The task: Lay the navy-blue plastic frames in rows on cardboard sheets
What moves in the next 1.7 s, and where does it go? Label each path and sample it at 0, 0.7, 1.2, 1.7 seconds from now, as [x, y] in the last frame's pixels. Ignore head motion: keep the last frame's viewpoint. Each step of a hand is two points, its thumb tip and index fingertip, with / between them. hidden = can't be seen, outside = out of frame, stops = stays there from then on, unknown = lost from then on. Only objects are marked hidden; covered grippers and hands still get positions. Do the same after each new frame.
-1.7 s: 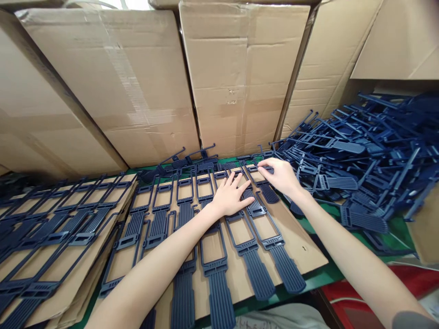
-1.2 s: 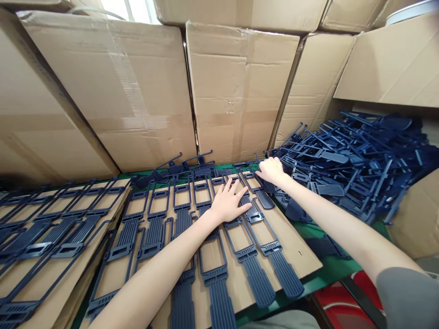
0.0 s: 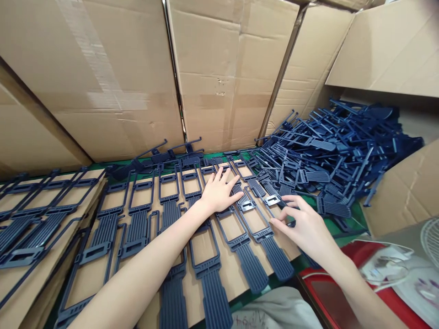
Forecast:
navy-blue plastic frame: [281, 212] [280, 223] [282, 217] [281, 218]
right hand: [275, 217]/[282, 223] [277, 205]/[276, 211] [280, 202]/[273, 197] [273, 192]/[269, 187]

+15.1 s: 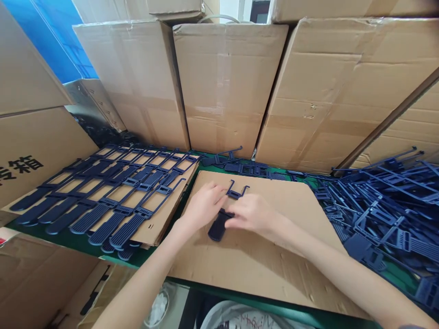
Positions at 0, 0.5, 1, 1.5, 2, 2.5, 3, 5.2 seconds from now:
navy-blue plastic frame: [227, 208] [224, 203] [217, 198] [217, 197] [217, 197] [215, 196] [208, 192] [206, 193]
navy-blue plastic frame: [252, 171] [252, 170] [250, 170] [250, 169] [249, 169] [251, 168] [244, 199] [244, 204]
left hand: [225, 199]/[228, 194] [236, 197]/[233, 179] [232, 192]/[228, 176] [232, 192]/[228, 175] [232, 192]/[228, 176] [229, 192]/[228, 176] [221, 186]/[210, 171] [218, 185]/[214, 176]
right hand: [226, 219]/[230, 212] [252, 174]/[251, 171] [252, 173]/[251, 177] [251, 172]/[250, 175] [250, 173]/[250, 176] [253, 167]/[252, 172] [254, 164]/[254, 179] unknown

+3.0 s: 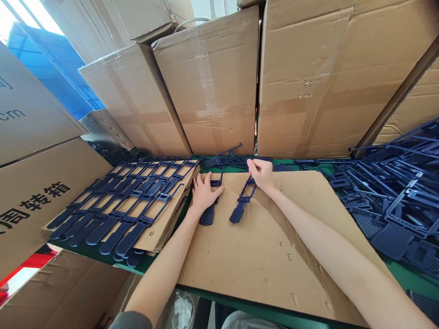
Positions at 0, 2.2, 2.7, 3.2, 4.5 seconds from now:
navy-blue plastic frame: [211, 195] [209, 196] [209, 196] [210, 197] [201, 193]
navy-blue plastic frame: [244, 197] [247, 203] [247, 203] [247, 203] [196, 244]
left hand: [222, 187]/[210, 173] [219, 186]/[215, 178] [219, 186]/[216, 178] [217, 182]/[213, 175] [195, 270]/[179, 233]

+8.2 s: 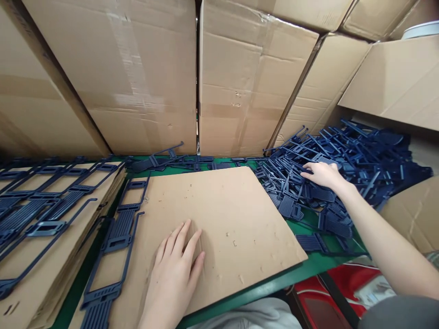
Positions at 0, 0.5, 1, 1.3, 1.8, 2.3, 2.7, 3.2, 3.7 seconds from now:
navy-blue plastic frame: [317, 168] [314, 167] [304, 131] [289, 120] [250, 135] [221, 217] [219, 222] [171, 211] [160, 209]
left hand: [199, 252]/[201, 234] [200, 253]/[201, 234] [200, 254]/[201, 235] [198, 257]/[202, 237] [198, 260]/[202, 239] [187, 289]/[201, 252] [158, 220]/[155, 200] [161, 202]/[149, 186] [162, 204]/[152, 187]
right hand: [302, 172]/[303, 169] [296, 170]/[297, 165] [305, 132]/[309, 125] [286, 127]/[288, 117] [246, 138]/[248, 133] [207, 196]/[198, 184] [213, 214]/[192, 226] [174, 196]/[172, 196] [163, 193]/[156, 191]

